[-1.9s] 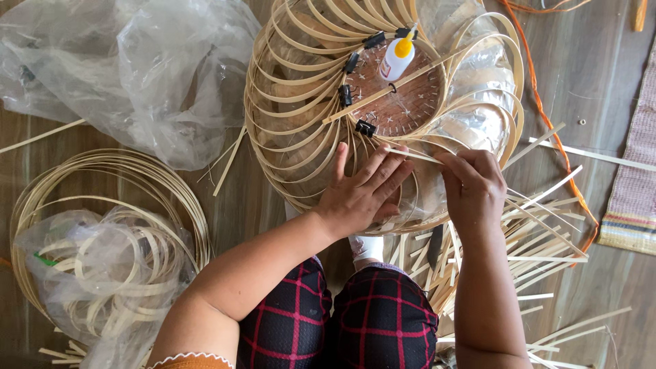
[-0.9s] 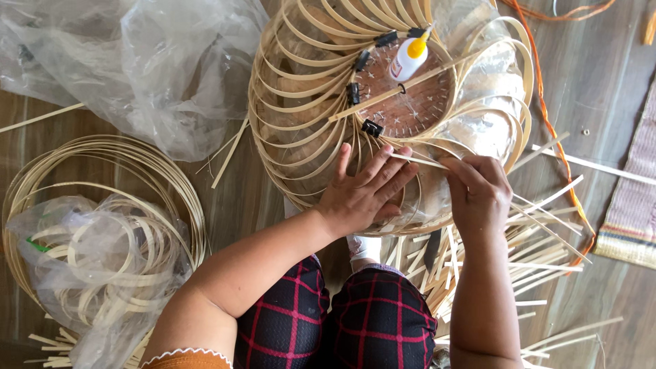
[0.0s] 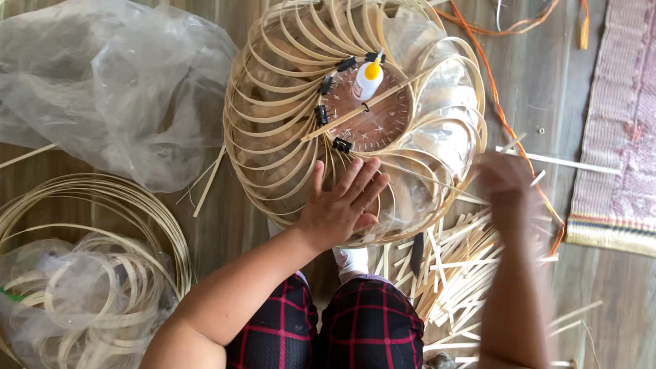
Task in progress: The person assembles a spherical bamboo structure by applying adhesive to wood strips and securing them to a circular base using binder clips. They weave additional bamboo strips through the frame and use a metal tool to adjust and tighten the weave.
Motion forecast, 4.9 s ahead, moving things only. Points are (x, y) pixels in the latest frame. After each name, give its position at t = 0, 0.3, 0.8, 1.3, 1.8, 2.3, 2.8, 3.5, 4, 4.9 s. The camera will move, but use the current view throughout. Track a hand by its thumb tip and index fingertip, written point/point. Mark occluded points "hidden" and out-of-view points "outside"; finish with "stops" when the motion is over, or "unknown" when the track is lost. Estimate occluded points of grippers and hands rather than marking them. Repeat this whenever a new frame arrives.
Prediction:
white glue bottle with yellow cap: (368, 80) (368, 80) (368, 80) (368, 80) (368, 80) (368, 80) (438, 128) (408, 176) (406, 175) (449, 151)
thin bamboo strip: (425, 176) (422, 172) (416, 164) (408, 159) (407, 159) (407, 160) (407, 162) (388, 155) (388, 153) (411, 159)
right hand: (470, 178)/(463, 170) (506, 185)/(502, 175) (430, 167)/(425, 158) (420, 166)/(413, 155) (420, 164)/(410, 152) (396, 124)/(410, 102) (423, 137)/(438, 117) (393, 180)/(415, 162) (392, 177)/(415, 161) (437, 159)/(453, 142)

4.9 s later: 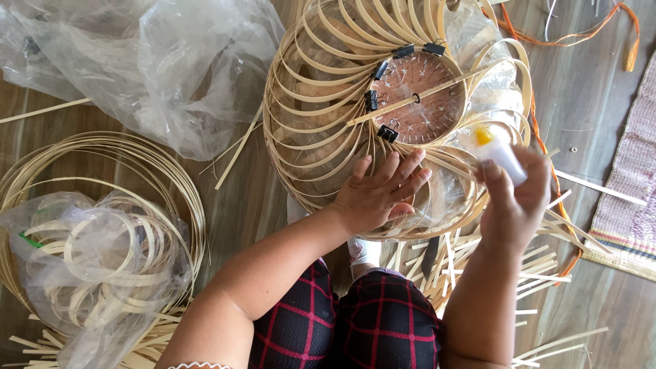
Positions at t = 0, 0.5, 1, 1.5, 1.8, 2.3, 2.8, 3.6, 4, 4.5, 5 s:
white glue bottle with yellow cap: (497, 157) (418, 66) (403, 75) stops
black binder clip: (434, 48) (434, 48) (434, 48) (437, 47) (450, 33) (415, 129) (401, 132) (408, 136) stops
thin bamboo strip: (449, 162) (483, 181) (441, 162) (444, 158) (444, 160) (527, 198) (532, 199) (476, 182) (480, 204) (461, 229) (507, 250)
left hand: (413, 206)/(427, 171) (411, 207)/(424, 170) (412, 205)/(423, 168) (411, 203)/(425, 167) (412, 204)/(426, 167) (413, 200)/(426, 164) (414, 200)/(425, 164) (415, 205)/(427, 166) (412, 210)/(423, 165) (419, 201)/(426, 162) (399, 201)/(420, 162)
right hand: (486, 163)/(504, 149) (396, 80)/(434, 50) (429, 94)/(453, 55) (433, 58)/(448, 36) (452, 38)/(460, 22) (418, 132)/(420, 117) (409, 134)/(408, 123) (486, 212)/(509, 199) (475, 225)/(495, 213) (467, 272)/(473, 256) (463, 293)/(467, 281)

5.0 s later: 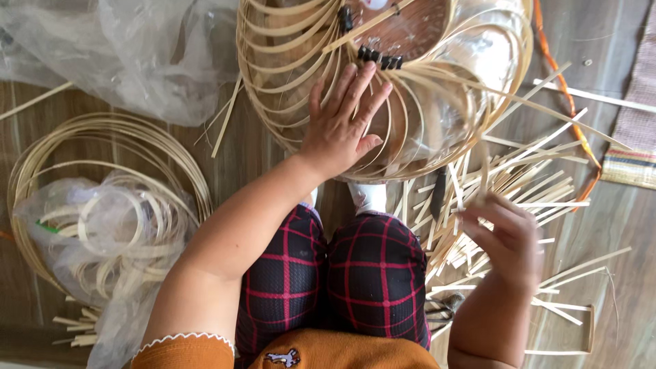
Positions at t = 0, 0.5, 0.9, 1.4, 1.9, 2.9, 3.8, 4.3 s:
knife with wooden handle: (438, 193) (438, 193) (444, 180) (445, 201) (459, 202) (437, 185) (415, 183) (414, 197)
thin bamboo strip: (477, 154) (438, 95) stops
left hand: (381, 138)/(389, 87) (382, 140)/(383, 90) (376, 133)/(385, 87) (379, 131)/(391, 83) (399, 109)/(407, 63) (402, 111)/(408, 65) (404, 115)/(410, 65) (436, 221)/(446, 213)
right hand: (454, 220)/(459, 208) (412, 193)/(404, 181) (434, 193)/(448, 182) (447, 190)/(450, 182) (424, 193)/(428, 189) (398, 175)/(404, 171) (384, 175)/(392, 173) (407, 177)/(409, 165)

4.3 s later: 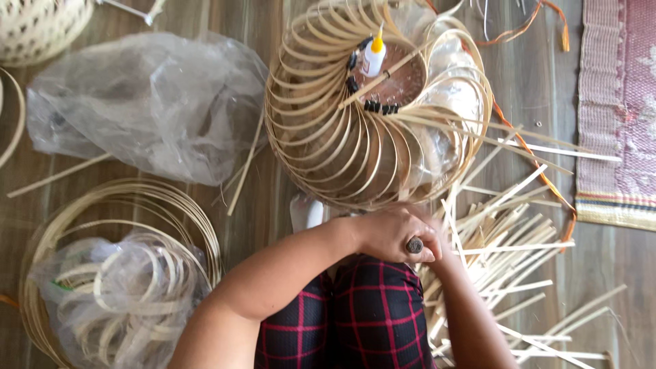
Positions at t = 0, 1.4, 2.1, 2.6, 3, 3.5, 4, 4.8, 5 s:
knife with wooden handle: (414, 245) (381, 215) (403, 219) (428, 220) (436, 227) (466, 238) (462, 229) (461, 232) (456, 237)
left hand: (432, 262)/(441, 255) (414, 211)/(429, 208) (430, 215)/(441, 214) (439, 240)/(451, 193) (381, 202)/(406, 168) (370, 185)/(407, 171) stops
right hand: (406, 228)/(407, 217) (411, 209)/(416, 205) (409, 206)/(406, 201) (404, 222)/(400, 209) (426, 222)/(424, 215) (452, 232)/(461, 224) (441, 224)/(451, 215) (445, 227)/(454, 220) (439, 233)/(448, 224)

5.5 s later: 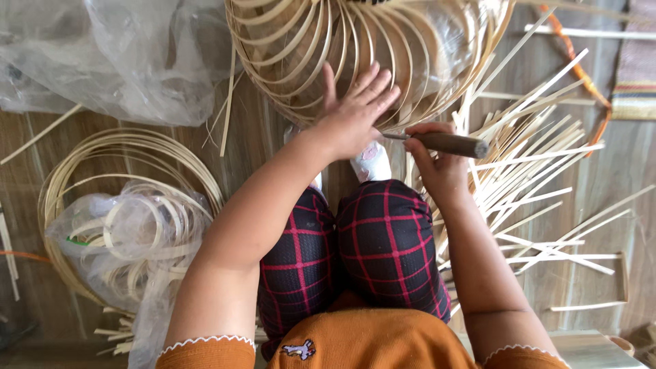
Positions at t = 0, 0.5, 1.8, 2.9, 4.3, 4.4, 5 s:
knife with wooden handle: (436, 141) hidden hidden hidden (444, 134) (469, 126) (475, 74)
left hand: (376, 130)/(401, 90) (438, 194)/(445, 179) (431, 76)/(445, 70) (439, 107)/(453, 86) (363, 117)/(370, 69) (361, 118)/(368, 69) (354, 101)/(367, 63)
right hand: (410, 146)/(421, 134) (475, 78)/(502, 42) (421, 110)/(426, 110) (425, 110)/(427, 100) (434, 132)/(440, 118) (453, 126)/(466, 115) (464, 51)/(476, 47)

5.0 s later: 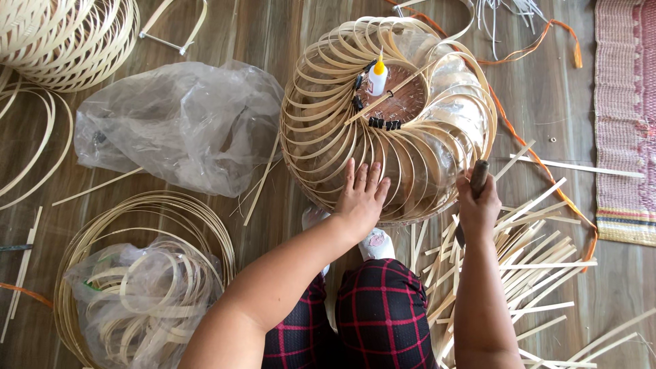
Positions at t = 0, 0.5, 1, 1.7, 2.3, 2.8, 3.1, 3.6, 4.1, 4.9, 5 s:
round bamboo frame on mold: (388, 118) (388, 118) (388, 122) (386, 126) (384, 123) (389, 123) (391, 128) (387, 138) (385, 143) (386, 138) (388, 135)
knife with wooden handle: (473, 195) (469, 171) (457, 169) (435, 241) hidden hidden hidden (423, 297) stops
bunch of bamboo strips: hidden hidden hidden (496, 172) (496, 172) (496, 172) (496, 172) (491, 235) (487, 226) (515, 206) (500, 194)
left hand: (375, 201)/(387, 175) (374, 201)/(387, 175) (369, 210)/(379, 175) (334, 193)/(343, 152) (339, 195)/(340, 150) (328, 181)/(342, 147) (307, 158)/(327, 137) (299, 177)/(321, 131) (295, 179)/(318, 132) stops
right hand: (463, 177)/(472, 175) (454, 163)/(473, 149) (443, 169)/(471, 169) (414, 240)/(418, 232) (439, 220)/(433, 224) (479, 193)/(463, 189) (440, 228)/(423, 222) (481, 263)/(483, 264) (467, 244)/(472, 242) (456, 228)/(472, 228) (448, 233)/(465, 234)

